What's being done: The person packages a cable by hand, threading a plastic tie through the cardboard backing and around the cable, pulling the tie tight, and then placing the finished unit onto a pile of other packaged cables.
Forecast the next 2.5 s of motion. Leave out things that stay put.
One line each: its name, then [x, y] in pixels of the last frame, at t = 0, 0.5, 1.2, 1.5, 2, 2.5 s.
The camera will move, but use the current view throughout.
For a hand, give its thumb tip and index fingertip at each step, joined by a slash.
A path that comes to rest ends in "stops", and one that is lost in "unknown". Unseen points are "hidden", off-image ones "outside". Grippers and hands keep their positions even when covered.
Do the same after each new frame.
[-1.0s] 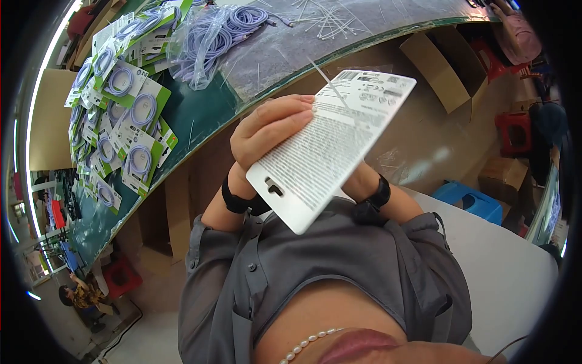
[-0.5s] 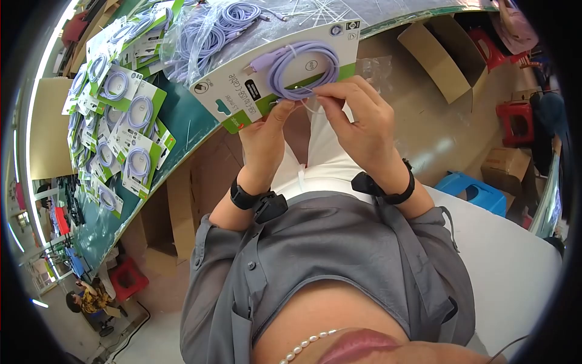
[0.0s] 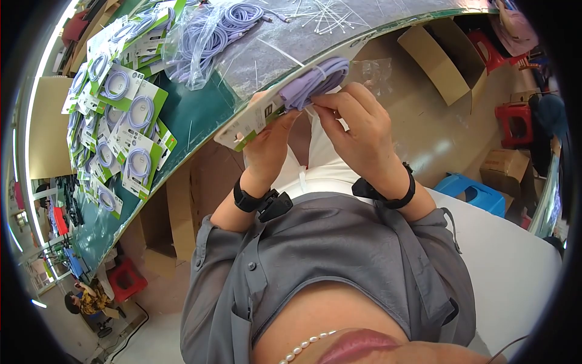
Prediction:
white and green backing card: [289, 91] [333, 130] [318, 94] [310, 89] [290, 90] [286, 95]
coiled purple cable: [314, 83] [320, 88] [327, 93] [322, 87] [302, 87] [296, 92]
white plastic tie: [311, 109] [344, 105] [320, 121] [316, 111] [301, 111] [296, 117]
left hand: [299, 111]/[285, 89] [312, 133]/[306, 112] [303, 120]/[309, 104] [299, 112]/[306, 99] [289, 111]/[292, 99] [289, 118]/[293, 106]
right hand: [323, 106]/[321, 100] [324, 117]/[327, 101] [323, 108]/[327, 82] [325, 104]/[330, 81] [318, 113]/[315, 106] [311, 120]/[306, 113]

